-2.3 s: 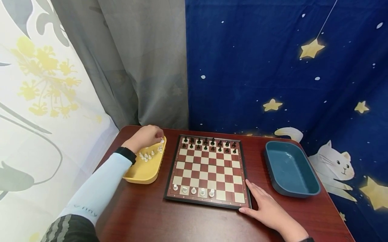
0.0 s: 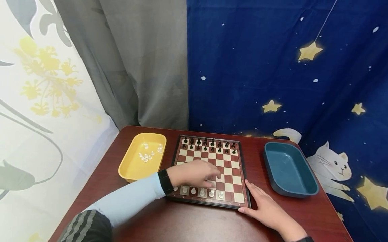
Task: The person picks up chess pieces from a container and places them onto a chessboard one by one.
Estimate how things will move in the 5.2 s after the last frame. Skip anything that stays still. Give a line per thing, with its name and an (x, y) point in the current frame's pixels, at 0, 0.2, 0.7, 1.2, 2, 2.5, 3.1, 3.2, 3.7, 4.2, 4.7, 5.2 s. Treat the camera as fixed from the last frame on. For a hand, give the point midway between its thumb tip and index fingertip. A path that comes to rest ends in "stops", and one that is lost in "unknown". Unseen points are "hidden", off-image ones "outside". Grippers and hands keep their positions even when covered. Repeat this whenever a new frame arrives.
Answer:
white knight: (146, 146) (146, 146) (146, 146) (146, 146) (146, 147) (148, 146) (176, 145) (189, 150) (228, 182) (232, 193) stops
left hand: (220, 183) (210, 171) (172, 145) (153, 141) (147, 142) (150, 143) (181, 144) (193, 149) (231, 181) (235, 195) (235, 197) (229, 178)

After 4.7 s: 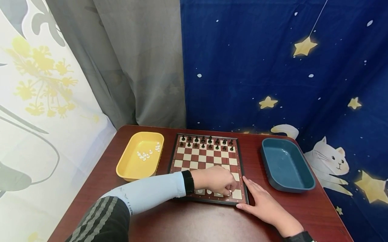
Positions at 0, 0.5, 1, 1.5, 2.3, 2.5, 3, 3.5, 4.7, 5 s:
white rook: (158, 144) (158, 144) (158, 144) (158, 144) (157, 144) (158, 142) (168, 140) (205, 152) (238, 193) (238, 195)
left hand: (232, 193) (226, 175) (173, 126) (161, 140) (159, 144) (160, 142) (172, 138) (208, 154) (242, 193) (241, 193)

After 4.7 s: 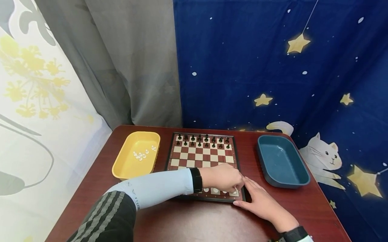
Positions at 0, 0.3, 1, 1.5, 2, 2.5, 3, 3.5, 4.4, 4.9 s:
white pawn: (135, 154) (135, 154) (135, 154) (135, 154) (135, 154) (135, 154) (134, 153) (141, 150) (171, 177) (172, 177)
left hand: (238, 191) (238, 190) (219, 166) (158, 139) (138, 149) (136, 153) (137, 152) (147, 148) (177, 175) (177, 176)

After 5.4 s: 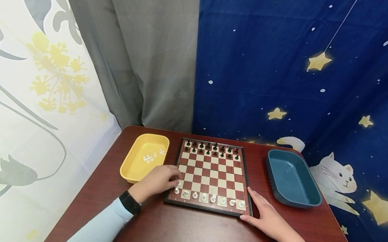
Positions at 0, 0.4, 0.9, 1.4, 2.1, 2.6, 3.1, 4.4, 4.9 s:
white pawn: (145, 158) (145, 158) (145, 158) (146, 157) (145, 154) (155, 153) (183, 177) (187, 184) (187, 184)
left hand: (183, 181) (170, 161) (147, 151) (147, 157) (148, 153) (164, 156) (188, 175) (190, 177) (158, 147)

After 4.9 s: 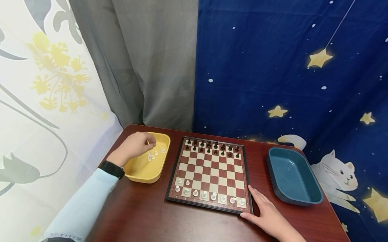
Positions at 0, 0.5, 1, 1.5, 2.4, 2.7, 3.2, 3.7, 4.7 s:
white pawn: (150, 155) (150, 155) (150, 155) (150, 151) (186, 168) (196, 178) (197, 184) stops
left hand: (158, 146) (153, 152) (152, 153) (153, 150) (191, 169) (200, 177) (200, 183) (201, 184) (178, 141)

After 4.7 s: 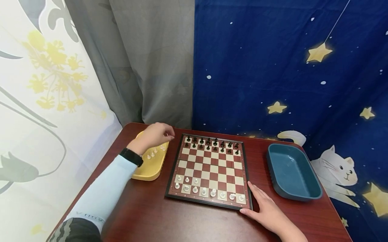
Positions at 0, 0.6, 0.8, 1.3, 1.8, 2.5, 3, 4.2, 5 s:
white pawn: (161, 147) (161, 147) (161, 147) (161, 146) (161, 143) (190, 155) (205, 181) stops
left hand: (177, 138) (161, 142) (161, 144) (160, 142) (161, 141) (195, 155) (209, 180) (210, 182) (168, 135)

